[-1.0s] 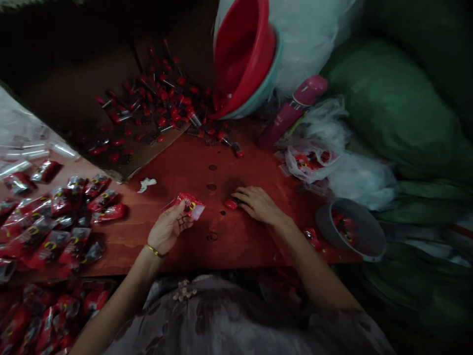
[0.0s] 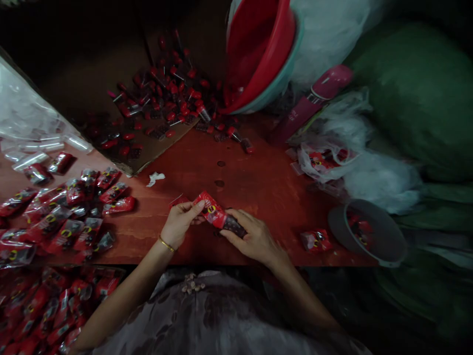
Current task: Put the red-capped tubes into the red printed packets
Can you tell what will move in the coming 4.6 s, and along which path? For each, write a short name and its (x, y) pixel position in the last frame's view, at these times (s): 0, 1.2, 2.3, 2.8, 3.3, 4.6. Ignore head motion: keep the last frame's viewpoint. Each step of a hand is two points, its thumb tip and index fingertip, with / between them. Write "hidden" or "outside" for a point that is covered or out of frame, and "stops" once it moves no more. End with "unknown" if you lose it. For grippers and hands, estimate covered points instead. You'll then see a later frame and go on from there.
red printed packet: (211, 209) (204, 199) hidden hidden hidden hidden
red-capped tube: (230, 224) (213, 204) hidden hidden hidden hidden
bunch of red-capped tubes: hidden hidden (182, 83) (182, 91) (192, 140) (225, 147)
right hand: (224, 230)/(223, 213) (214, 212)/(216, 208) (174, 81)/(187, 71) (174, 95)/(183, 87) unknown

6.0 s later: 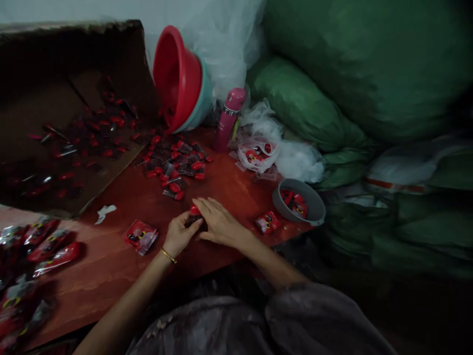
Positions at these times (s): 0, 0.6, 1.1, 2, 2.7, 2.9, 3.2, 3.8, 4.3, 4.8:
red-capped tube: (193, 215) (200, 222) (211, 212) (212, 206) (212, 206) (214, 207) (211, 213) (192, 230) (185, 228) (205, 221)
red printed packet: (140, 236) (140, 236) (140, 236) (139, 229) (150, 225) (154, 224) stops
left hand: (201, 220)/(201, 217) (205, 228)/(205, 219) (142, 233)/(136, 224) (140, 230)/(141, 222) (148, 219)/(148, 219) (151, 217)/(152, 219) stops
right hand: (196, 233)/(191, 202) (199, 226)/(203, 205) (199, 216)/(206, 199) (148, 225)/(145, 229) (190, 214)/(179, 209) (223, 208)/(205, 199) (214, 219)/(209, 205) (193, 237)/(194, 222) (186, 237)/(187, 221) (214, 225)/(205, 209)

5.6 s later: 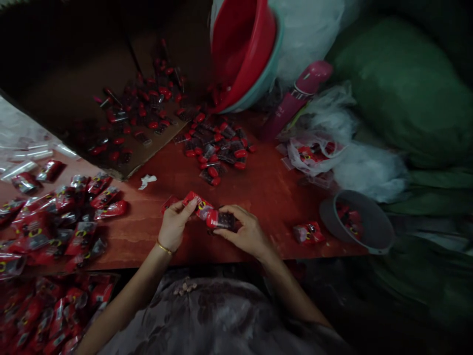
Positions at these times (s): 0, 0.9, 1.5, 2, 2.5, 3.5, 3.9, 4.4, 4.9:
red-capped tube: (221, 220) (202, 208) (202, 200) (188, 202) hidden hidden hidden hidden hidden
red printed packet: (198, 205) (186, 192) (189, 193) (178, 197) hidden hidden hidden hidden hidden
red printed packet: hidden hidden hidden hidden (176, 210) (179, 213) (186, 195) (199, 187) (196, 189)
red printed packet: hidden hidden hidden hidden hidden hidden hidden (182, 205) (188, 218)
left hand: (198, 200)/(197, 200) (201, 199)/(198, 200) (200, 199)/(202, 200) (188, 216)/(184, 204) (104, 215)/(112, 207) (176, 204)/(177, 196) (186, 202)/(185, 194) (186, 204)/(186, 206) (194, 201)/(192, 194)
right hand: (214, 229)/(218, 213) (196, 212)/(199, 200) (202, 208)/(204, 210) (187, 213)/(196, 210) (216, 201)/(216, 198) (193, 209)/(193, 202) (197, 198)/(194, 202) (205, 192)/(205, 206) (201, 196)/(199, 207)

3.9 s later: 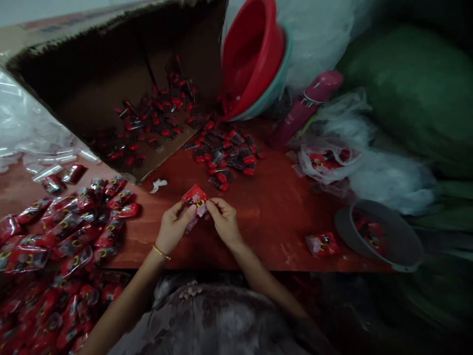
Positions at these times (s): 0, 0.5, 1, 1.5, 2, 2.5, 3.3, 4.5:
red printed packet: (196, 199) (208, 192) (206, 194) (196, 199) (200, 198) (197, 202) (197, 202) (187, 199)
red-capped tube: hidden hidden hidden (232, 176) (235, 201) (226, 208) (215, 214) (203, 209)
red printed packet: hidden (192, 208) (197, 222) (197, 222) (197, 222) (197, 222) (197, 222) hidden
left hand: (196, 206)/(195, 199) (196, 208)/(195, 210) (204, 205)/(202, 199) (200, 196)/(197, 200) (203, 194)/(198, 200) (200, 195)/(199, 201) (206, 205)/(204, 205) (201, 202)/(203, 202)
right hand: (207, 202)/(204, 206) (214, 197)/(214, 211) (210, 200)/(208, 211) (229, 181)/(226, 175) (243, 200)/(232, 206) (235, 216)/(223, 205) (222, 222)/(216, 208) (210, 217)/(208, 208)

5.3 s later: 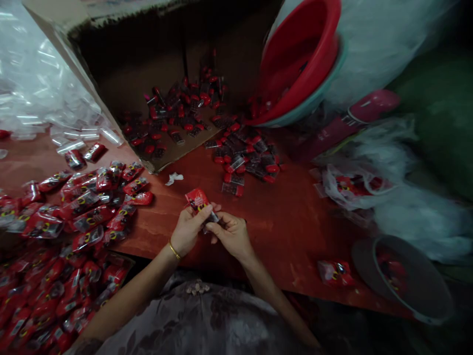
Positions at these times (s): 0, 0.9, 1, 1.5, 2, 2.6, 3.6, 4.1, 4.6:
red printed packet: (200, 204) (121, 217) stops
red-capped tube: (208, 214) (122, 216) stops
red printed packet: hidden (209, 223) (211, 221) (219, 210) (211, 204) (211, 203) (219, 210) (214, 202) (204, 200)
red-capped tube: (232, 189) (241, 206) (242, 206) (247, 204) (249, 207) (250, 217) (238, 226) (229, 219) (213, 211)
left hand: (212, 204)/(214, 204) (216, 220)/(215, 214) (215, 215)/(213, 215) (226, 218)/(223, 214) (213, 204)/(208, 205) (214, 201)/(209, 203) (226, 210)/(220, 209) (225, 208)/(224, 213) (212, 205)/(215, 211)
right hand: (206, 222)/(209, 227) (245, 215)/(242, 204) (244, 216)/(242, 207) (227, 212)/(223, 222) (237, 211)/(241, 205) (249, 221)/(254, 209) (237, 234)/(238, 219) (225, 224)/(228, 212) (224, 218)/(221, 217)

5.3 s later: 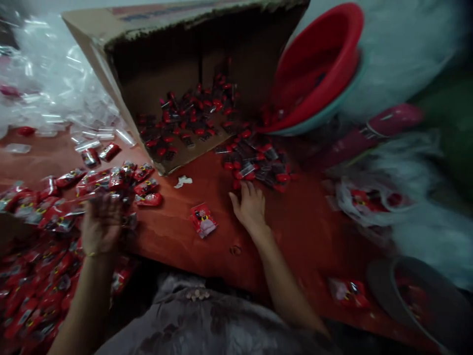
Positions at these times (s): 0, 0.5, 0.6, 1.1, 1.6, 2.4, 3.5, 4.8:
red printed packet: (160, 217) (123, 224) stops
red-capped tube: (162, 222) (125, 224) stops
red printed packet: (203, 220) (203, 220) (203, 220) (212, 227) (222, 227) (231, 213) (225, 206) (236, 208)
red-capped tube: (242, 184) (240, 212) (241, 214) (245, 212) (247, 213) (247, 213) (246, 217) (234, 230)
left hand: (87, 204)/(101, 201) (202, 219)/(198, 206) (209, 223)/(209, 211) (207, 217)/(207, 208) (213, 216)/(215, 204) (223, 214)/(219, 217) (215, 203)/(207, 207) (232, 222)/(228, 217)
right hand: (231, 193)/(238, 183) (238, 218)/(243, 206) (240, 220)/(244, 209) (234, 224)/(235, 216) (219, 220)/(218, 216) (225, 215)/(226, 229) (244, 221)/(247, 211) (242, 225)/(230, 228)

